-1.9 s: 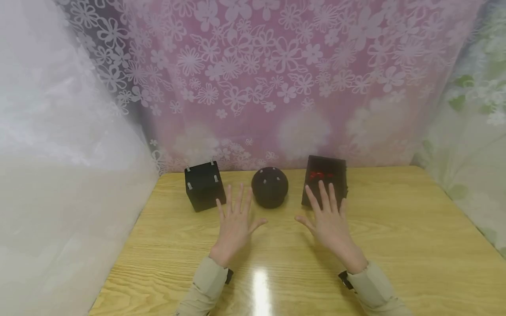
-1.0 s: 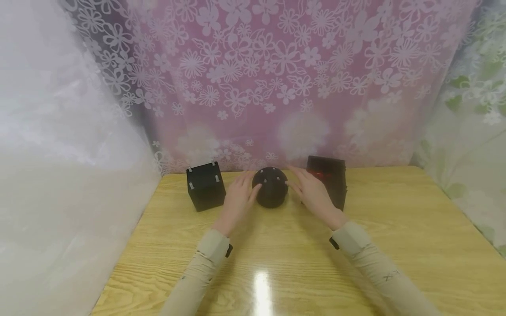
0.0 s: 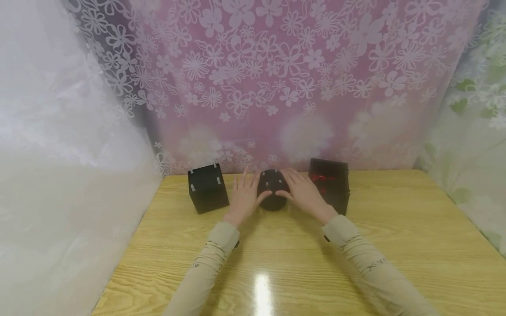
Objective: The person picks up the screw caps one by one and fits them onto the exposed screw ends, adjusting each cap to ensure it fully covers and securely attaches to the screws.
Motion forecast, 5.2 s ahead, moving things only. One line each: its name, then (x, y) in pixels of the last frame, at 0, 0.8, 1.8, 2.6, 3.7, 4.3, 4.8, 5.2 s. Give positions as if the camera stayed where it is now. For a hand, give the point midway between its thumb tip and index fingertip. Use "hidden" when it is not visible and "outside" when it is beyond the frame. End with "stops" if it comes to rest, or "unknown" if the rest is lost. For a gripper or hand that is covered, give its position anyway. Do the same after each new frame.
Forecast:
round black block with screws: (273, 190) (273, 190) (275, 194) (277, 198) (281, 204) (283, 208) (285, 210) (287, 213)
left hand: (271, 180) (271, 181) (273, 186) (275, 190) (279, 196) (281, 199) (283, 202) (285, 204)
right hand: (284, 181) (284, 181) (285, 185) (289, 190) (293, 195) (296, 200) (298, 203) (300, 206)

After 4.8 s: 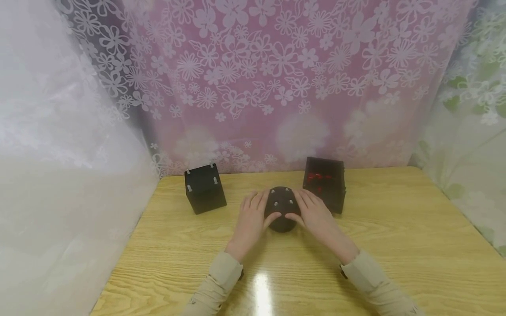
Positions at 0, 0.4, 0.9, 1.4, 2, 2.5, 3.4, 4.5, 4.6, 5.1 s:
round black block with screws: (281, 209) (283, 211) (285, 214) (287, 217) stops
left hand: (279, 201) (281, 203) (283, 205) (284, 209) stops
right hand: (294, 201) (296, 204) (299, 206) (301, 210) (301, 213) (302, 214) (307, 200) (323, 183) stops

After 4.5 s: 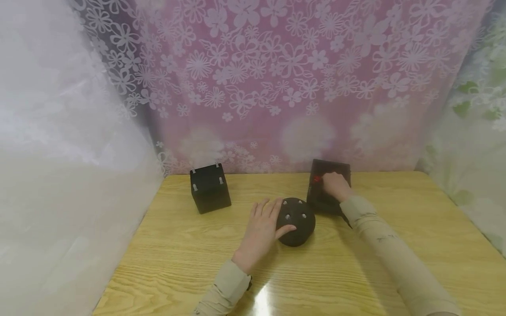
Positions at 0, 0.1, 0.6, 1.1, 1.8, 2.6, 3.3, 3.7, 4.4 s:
small red screw cap: hidden hidden hidden (321, 187) (316, 189) (308, 187) (291, 193) (287, 195) (286, 197)
right hand: (330, 186) (330, 187) (331, 188) (327, 189) (321, 187) (313, 185) (295, 190) (293, 191) (292, 194)

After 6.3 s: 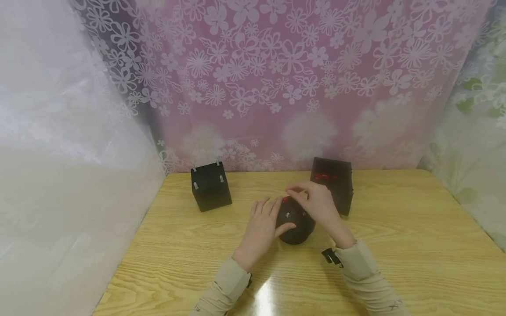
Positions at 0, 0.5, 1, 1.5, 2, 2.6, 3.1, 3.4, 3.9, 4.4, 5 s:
right hand: (293, 191) (307, 185) (326, 165) (323, 166) (320, 177) (322, 182) (326, 180) (325, 178) (325, 175) (323, 171) (323, 169)

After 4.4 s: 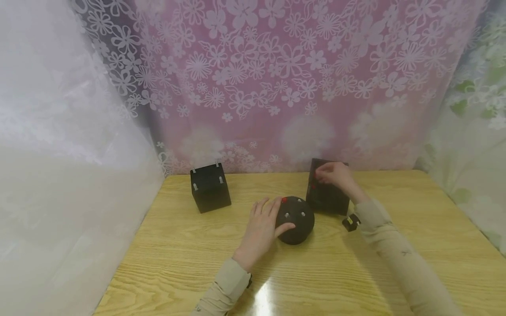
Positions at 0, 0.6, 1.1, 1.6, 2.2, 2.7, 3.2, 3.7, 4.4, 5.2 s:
small red screw cap: (316, 175) (316, 174) (312, 180) (310, 187) (305, 192) (302, 196) stops
right hand: (321, 173) (321, 170) (319, 176) (316, 184) (311, 189) (308, 192) (307, 195) stops

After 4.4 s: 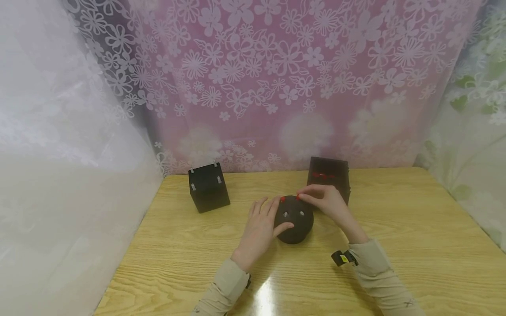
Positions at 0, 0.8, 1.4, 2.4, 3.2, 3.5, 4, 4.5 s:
right hand: (303, 194) (303, 196) (313, 183) (332, 160) (321, 168) (323, 173) stops

